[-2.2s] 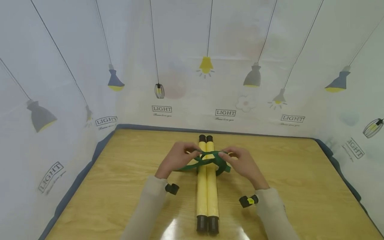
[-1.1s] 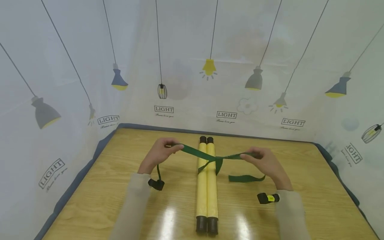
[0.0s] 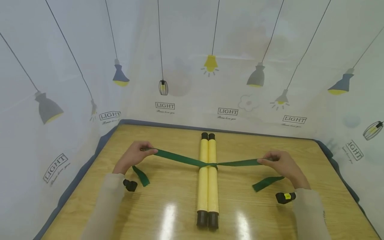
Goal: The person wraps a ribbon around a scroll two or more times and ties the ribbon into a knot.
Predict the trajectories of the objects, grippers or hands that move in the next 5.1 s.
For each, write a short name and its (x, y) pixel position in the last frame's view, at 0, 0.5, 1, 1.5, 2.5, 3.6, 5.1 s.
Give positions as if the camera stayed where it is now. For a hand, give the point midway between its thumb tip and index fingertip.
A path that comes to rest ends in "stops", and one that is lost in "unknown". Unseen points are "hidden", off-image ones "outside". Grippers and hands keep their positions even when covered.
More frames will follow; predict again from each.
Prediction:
left hand: (159, 150) (156, 158) (150, 157) (134, 157) (137, 152) (185, 167) (193, 161)
right hand: (257, 159) (257, 165) (263, 165) (280, 165) (296, 163) (287, 167) (276, 155)

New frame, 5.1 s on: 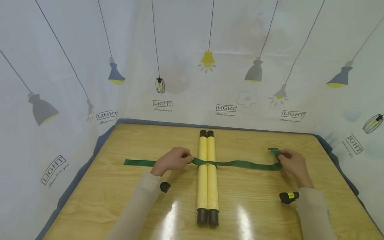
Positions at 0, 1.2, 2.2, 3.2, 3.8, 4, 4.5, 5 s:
left hand: (192, 159) (202, 156) (202, 155) (205, 154) (204, 151) (200, 149) stops
right hand: (275, 152) (234, 142) (208, 139) (204, 154) stops

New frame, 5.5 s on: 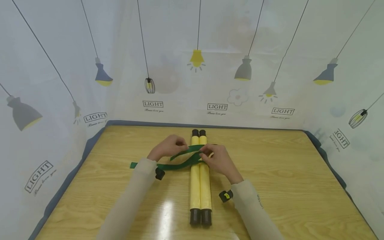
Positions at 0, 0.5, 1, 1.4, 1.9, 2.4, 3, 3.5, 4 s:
left hand: (189, 148) (186, 153) (199, 175) (212, 184) (198, 156) (200, 153) (197, 155) (194, 153) (194, 154)
right hand: (200, 152) (200, 152) (201, 152) (200, 151) (200, 151) (198, 152) (198, 152) (200, 155) (200, 174)

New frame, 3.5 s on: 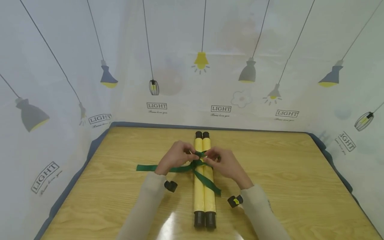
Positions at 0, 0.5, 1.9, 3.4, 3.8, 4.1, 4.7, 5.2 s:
green ribbon: (197, 163) (198, 163) (202, 164) (201, 163) (201, 163) (208, 168) stops
left hand: (198, 155) (198, 155) (195, 150) (193, 147) (202, 149) (209, 161) (206, 166) (204, 164)
right hand: (204, 157) (204, 176) (241, 178) (247, 177) (234, 167) (223, 161) (208, 158) (208, 158)

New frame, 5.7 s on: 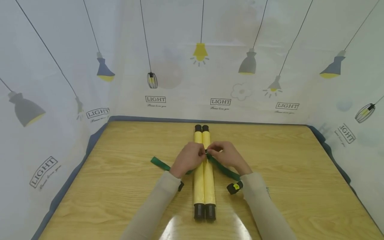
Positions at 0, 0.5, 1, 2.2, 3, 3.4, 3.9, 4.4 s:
left hand: (205, 153) (204, 151) (202, 151) (192, 153) (188, 149) (185, 151) (184, 154) unknown
right hand: (207, 149) (207, 149) (206, 149) (211, 146) (223, 149) (229, 151) (233, 152) unknown

